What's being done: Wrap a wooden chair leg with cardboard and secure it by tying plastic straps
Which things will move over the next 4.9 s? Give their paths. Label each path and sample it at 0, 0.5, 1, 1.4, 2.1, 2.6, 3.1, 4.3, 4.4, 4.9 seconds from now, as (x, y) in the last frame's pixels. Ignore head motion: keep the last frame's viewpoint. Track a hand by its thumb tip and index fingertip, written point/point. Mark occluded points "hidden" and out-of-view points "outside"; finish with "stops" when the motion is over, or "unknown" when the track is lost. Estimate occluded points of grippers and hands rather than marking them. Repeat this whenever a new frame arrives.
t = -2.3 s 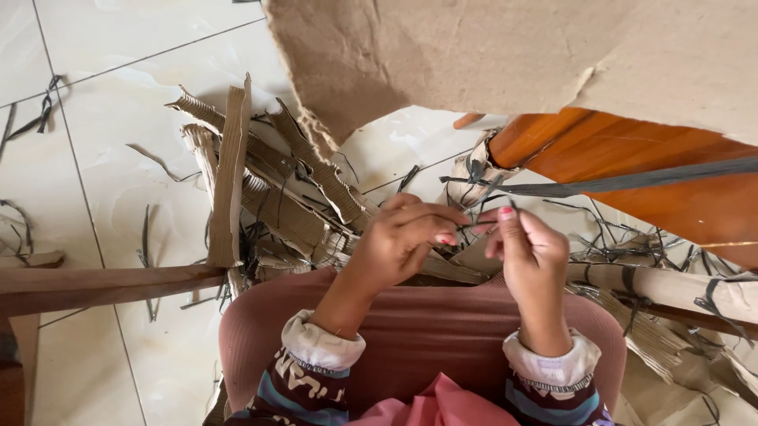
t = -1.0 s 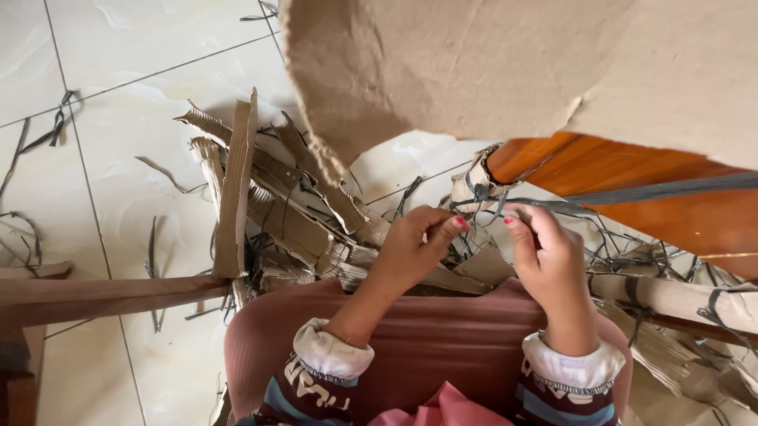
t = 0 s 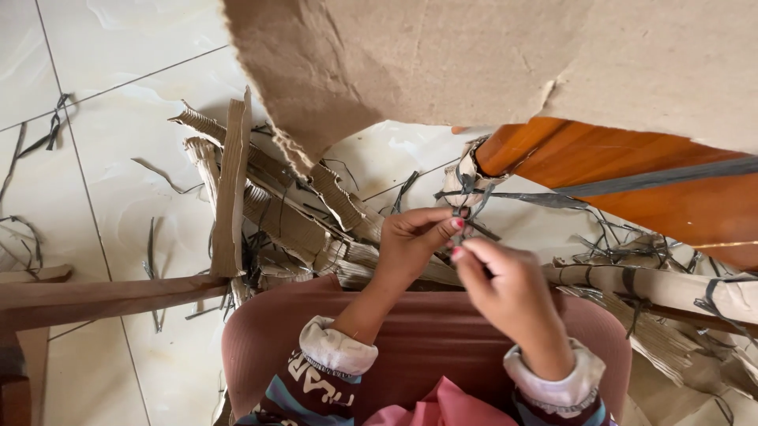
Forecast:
left hand: (459, 220)/(459, 213) (463, 221)/(461, 211) (458, 222)/(459, 213) (459, 222)/(460, 219) (458, 219)/(441, 211) (452, 221)/(455, 217) (395, 224)/(391, 213) (398, 251)/(391, 233) (397, 250)/(391, 233) (403, 254)/(398, 238)
right hand: (458, 250)/(459, 264) (487, 233)/(496, 215) (468, 220)/(469, 221) (479, 225)/(473, 219) (474, 221)/(484, 213) (472, 227)/(478, 220) (498, 239)/(496, 233) (455, 232)/(452, 237) (458, 231)/(451, 235) (448, 245)/(457, 243)

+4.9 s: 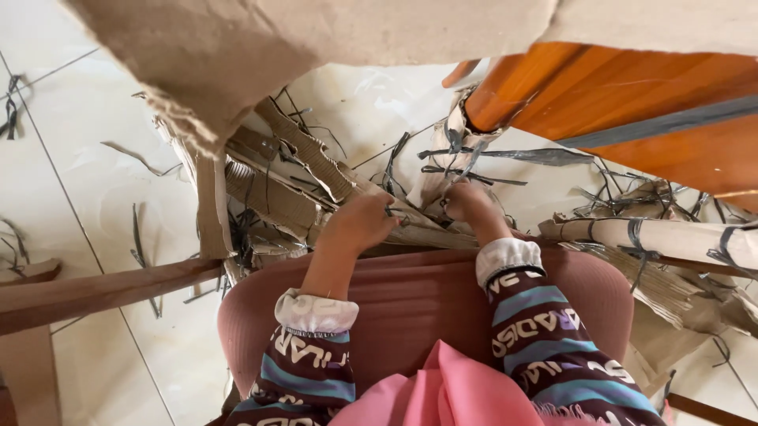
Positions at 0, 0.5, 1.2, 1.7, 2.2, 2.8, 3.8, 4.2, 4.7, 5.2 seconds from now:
dark grey plastic strap: (445, 204) (455, 226) (459, 204) (450, 162) (440, 171) (444, 204) (448, 201) (447, 204) stops
left hand: (397, 222)/(391, 205) (463, 257)/(463, 238) (417, 212)/(423, 213) (403, 162)/(395, 121) (424, 176)/(428, 167) (430, 198)/(432, 195) (435, 203)/(447, 202) (431, 200)/(446, 199) (435, 212)/(442, 217) (434, 207)/(434, 209)
right hand: (445, 208)/(454, 205) (485, 229)/(454, 218) (489, 196)/(501, 207) (462, 155)/(462, 162) (459, 161)/(458, 166) (463, 191)/(459, 189) (444, 214)/(432, 207) (465, 204)/(452, 203) (447, 195)/(443, 193) (458, 185)/(443, 201)

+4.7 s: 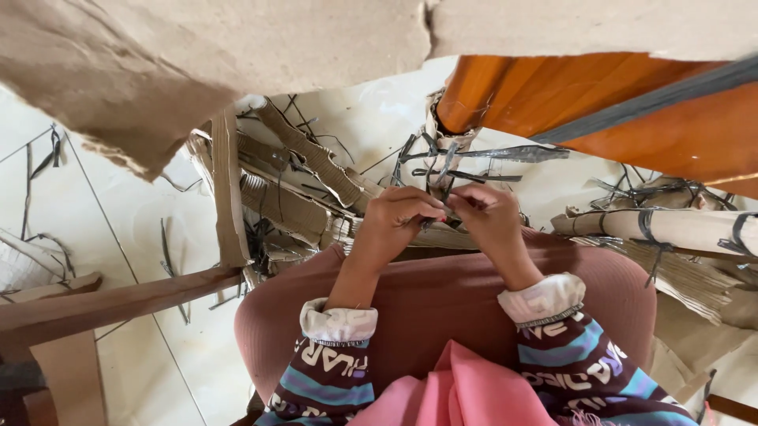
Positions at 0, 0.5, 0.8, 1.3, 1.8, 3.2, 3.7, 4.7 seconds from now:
dark grey plastic strap: (443, 206) (443, 202) (427, 206) (449, 178) (457, 188) (440, 196) (445, 190) (441, 185)
left hand: (436, 211)/(442, 216) (433, 206)/(434, 208) (403, 175)/(415, 199) (376, 152)/(389, 171) (433, 184)/(437, 189) (440, 194)/(439, 185) (446, 190)/(441, 183) (438, 188)/(441, 187)
right hand: (451, 193)/(447, 191) (459, 183)/(446, 200) (440, 213)/(444, 227) (496, 165)/(491, 180) (479, 196)/(479, 219) (448, 193)/(454, 186) (446, 188)/(446, 184) (441, 189)/(445, 181)

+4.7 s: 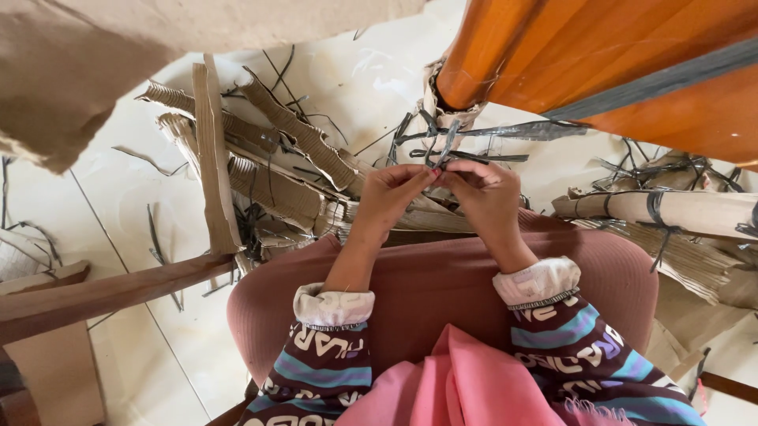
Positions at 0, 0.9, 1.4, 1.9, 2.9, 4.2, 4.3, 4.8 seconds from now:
dark grey plastic strap: hidden hidden hidden hidden (454, 193) (425, 197) (430, 194) (451, 200)
left hand: (435, 172)/(438, 171) (430, 183)/(420, 177) (435, 178)/(438, 172) (418, 169)/(416, 168) (407, 210)/(398, 199) (426, 226)/(429, 203) (425, 216)/(427, 192) (412, 201)/(415, 194)
right hand: (438, 173)/(442, 164) (443, 177)/(453, 170) (448, 177)/(453, 165) (466, 163)/(471, 155) (470, 196)/(466, 192) (434, 211)/(425, 189) (436, 209)/(431, 206) (488, 194)/(488, 190)

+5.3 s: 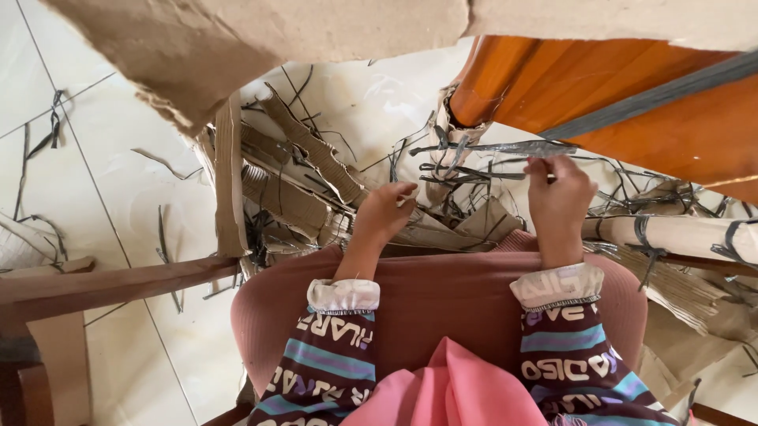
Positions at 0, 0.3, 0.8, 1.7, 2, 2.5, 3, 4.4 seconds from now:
dark grey plastic strap: (456, 208) (497, 166) (466, 178) (443, 216) stops
left hand: (416, 203)/(419, 187) (412, 193)/(416, 177) (418, 195)/(407, 154) (440, 210)/(434, 204) stops
right hand: (533, 161)/(535, 166) (543, 146)/(539, 152) (469, 165)/(466, 165) (472, 184)/(463, 187) (468, 187)/(461, 188) (464, 191)/(462, 190) (460, 192)/(463, 197) (457, 190)/(459, 187)

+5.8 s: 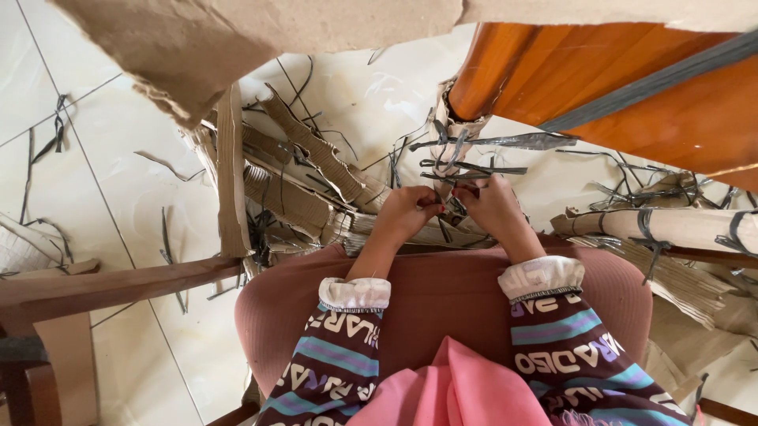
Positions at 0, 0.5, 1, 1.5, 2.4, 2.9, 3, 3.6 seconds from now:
left hand: (444, 210)/(437, 202) (444, 211)/(437, 203) (442, 209)/(435, 204) (443, 212)/(435, 205) (438, 221)/(432, 217) (448, 207)/(442, 205) (449, 207)/(443, 206) (456, 208)/(455, 209)

